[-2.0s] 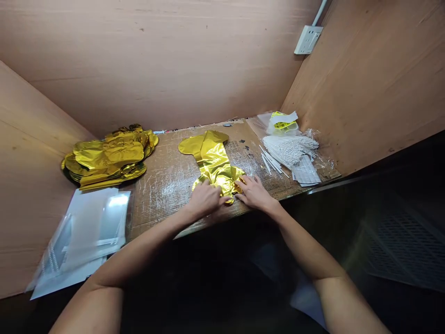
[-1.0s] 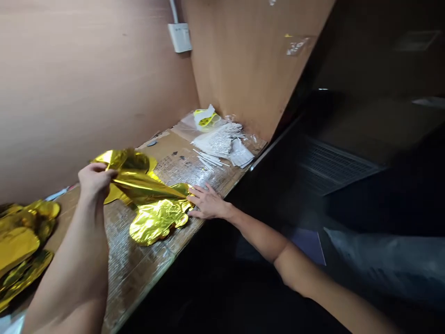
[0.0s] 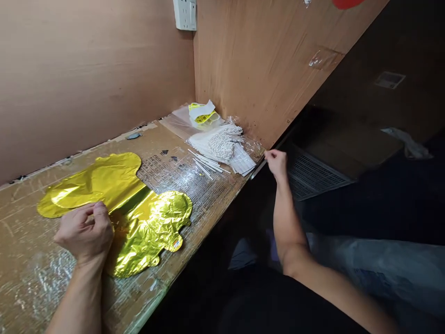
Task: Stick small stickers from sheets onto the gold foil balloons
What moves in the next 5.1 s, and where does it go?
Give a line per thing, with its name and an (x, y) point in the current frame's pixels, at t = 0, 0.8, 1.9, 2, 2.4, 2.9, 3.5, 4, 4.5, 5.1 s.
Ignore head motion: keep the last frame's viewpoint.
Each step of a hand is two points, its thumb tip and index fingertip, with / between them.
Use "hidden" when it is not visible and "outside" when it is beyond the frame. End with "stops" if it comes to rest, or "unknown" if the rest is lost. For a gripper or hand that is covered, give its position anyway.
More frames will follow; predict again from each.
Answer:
white sticker sheet: (243, 161) (241, 160) (264, 176) (253, 192) (211, 244) (197, 232) (161, 231) (192, 233) (183, 257) (163, 267)
left hand: (102, 211)/(104, 207) (108, 205)/(108, 209) (101, 207)/(102, 211) unknown
right hand: (267, 148)/(263, 155) (245, 168)/(246, 170) (284, 172)/(285, 171) (273, 181)/(274, 179) (230, 209)/(231, 205) (204, 253)/(201, 242) (236, 174)/(234, 169) (214, 226)/(209, 207) (200, 233)/(198, 227) (174, 241)/(186, 241)

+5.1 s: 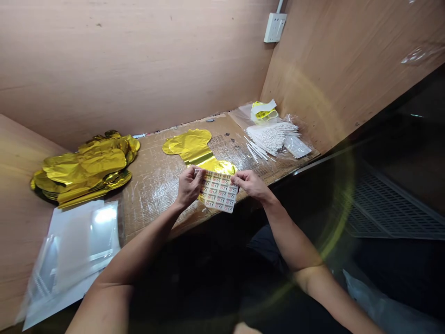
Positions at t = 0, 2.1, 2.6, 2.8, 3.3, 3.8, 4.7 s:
white sticker sheet: (219, 191) (148, 168) (183, 154) (165, 156) (162, 209) (190, 213) (200, 189)
gold foil balloon: (199, 156) (199, 156) (205, 160) (205, 159) (206, 160) (216, 141) (210, 138)
left hand: (207, 170)/(203, 176) (164, 158)/(169, 164) (180, 149)/(185, 152) (165, 150)/(172, 158) (177, 175)/(181, 183) (200, 184)/(201, 190) (194, 172)/(191, 177)
right hand: (229, 179)/(233, 187) (217, 172)/(223, 168) (223, 173)/(229, 164) (219, 179)/(222, 180) (212, 177)/(218, 180) (230, 124)/(234, 129) (209, 179)/(207, 178)

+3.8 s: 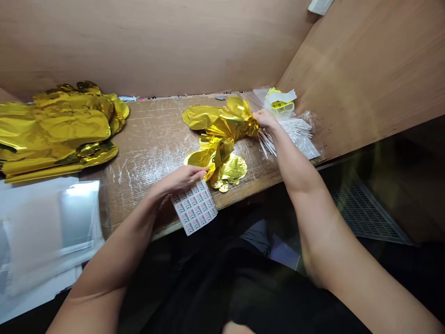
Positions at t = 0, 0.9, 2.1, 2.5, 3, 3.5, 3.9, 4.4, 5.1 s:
white sticker sheet: (194, 206) (209, 181) (205, 189) (183, 209) (182, 206) (197, 201) (204, 188) (204, 187) (208, 175)
gold foil balloon: (224, 165) (224, 165) (224, 165) (224, 165) (214, 152) (222, 137) (223, 112) (222, 115) (224, 121)
left hand: (209, 175)/(207, 181) (206, 161)/(200, 165) (206, 167)/(202, 172) (203, 192)/(209, 183) (198, 187)/(197, 183) (208, 178)/(204, 177) (207, 167)/(201, 170) (206, 166)/(200, 169) (200, 161)/(201, 163)
right hand: (249, 110)/(252, 116) (220, 171)/(217, 169) (228, 165)/(226, 168) (217, 176)/(219, 180) (215, 176)/(221, 177) (229, 125)/(239, 135) (234, 121)/(239, 121) (238, 111)/(234, 113) (209, 143)/(207, 142)

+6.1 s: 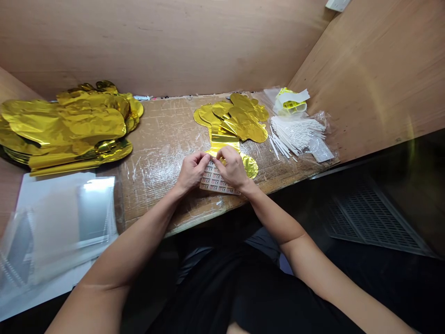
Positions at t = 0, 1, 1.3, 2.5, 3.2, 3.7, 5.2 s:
white sticker sheet: (218, 178) (168, 140) (181, 159) (211, 207) (220, 184) (217, 186) (217, 193)
gold foil balloon: (225, 142) (225, 142) (225, 142) (248, 114) (233, 120) stops
left hand: (211, 156)/(211, 163) (182, 140)/(186, 145) (203, 152)/(200, 158) (218, 180)/(213, 180) (216, 163)/(210, 165) (217, 165)/(211, 165) (222, 172)/(217, 174)
right hand: (214, 157)/(216, 160) (237, 175)/(242, 177) (227, 174)/(235, 177) (265, 108)/(265, 117) (231, 170)/(228, 170) (231, 172)/(228, 172) (228, 187)/(225, 180)

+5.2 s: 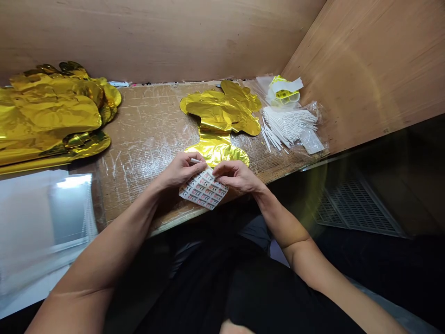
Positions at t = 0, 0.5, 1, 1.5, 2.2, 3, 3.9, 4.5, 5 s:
white sticker sheet: (204, 188) (202, 188) (203, 189) (204, 186) (188, 201) (197, 204) (199, 178) (193, 195) (194, 191)
gold foil balloon: (215, 143) (215, 143) (215, 143) (215, 143) (215, 143) (212, 144) (229, 106) stops
left hand: (209, 166)/(204, 169) (208, 164)/(202, 167) (209, 166)/(203, 168) (208, 162)/(203, 165) (204, 178)/(206, 178) (206, 179)/(202, 181) (197, 155)/(191, 156) (203, 172)/(202, 171) (200, 169)/(198, 169)
right hand: (217, 182)/(214, 175) (217, 179)/(214, 175) (219, 180)/(216, 175) (221, 175)/(217, 176) (218, 171)/(211, 170) (217, 157)/(226, 163) (225, 168)/(218, 168) (220, 163)/(221, 166) (218, 167)/(223, 169)

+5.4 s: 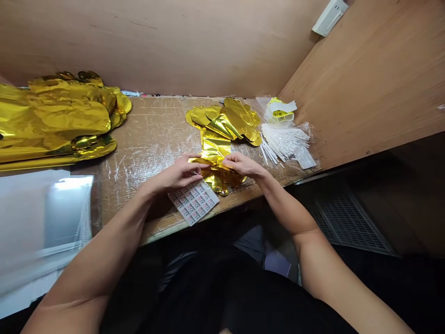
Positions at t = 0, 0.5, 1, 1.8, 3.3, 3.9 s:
white sticker sheet: (194, 201) (194, 189) (206, 177) (209, 182) (194, 205) (197, 197)
gold foil balloon: (216, 153) (237, 116) (227, 120) stops
left hand: (202, 177)/(204, 175) (198, 168)/(192, 170) (200, 161)/(192, 167) (200, 162)/(193, 172) (203, 176)/(197, 178) (201, 168)/(203, 174)
right hand: (220, 163)/(230, 169) (253, 111)/(254, 111) (220, 169)/(222, 171) (223, 174)/(226, 180) (222, 175)/(228, 180) (217, 172)/(225, 177)

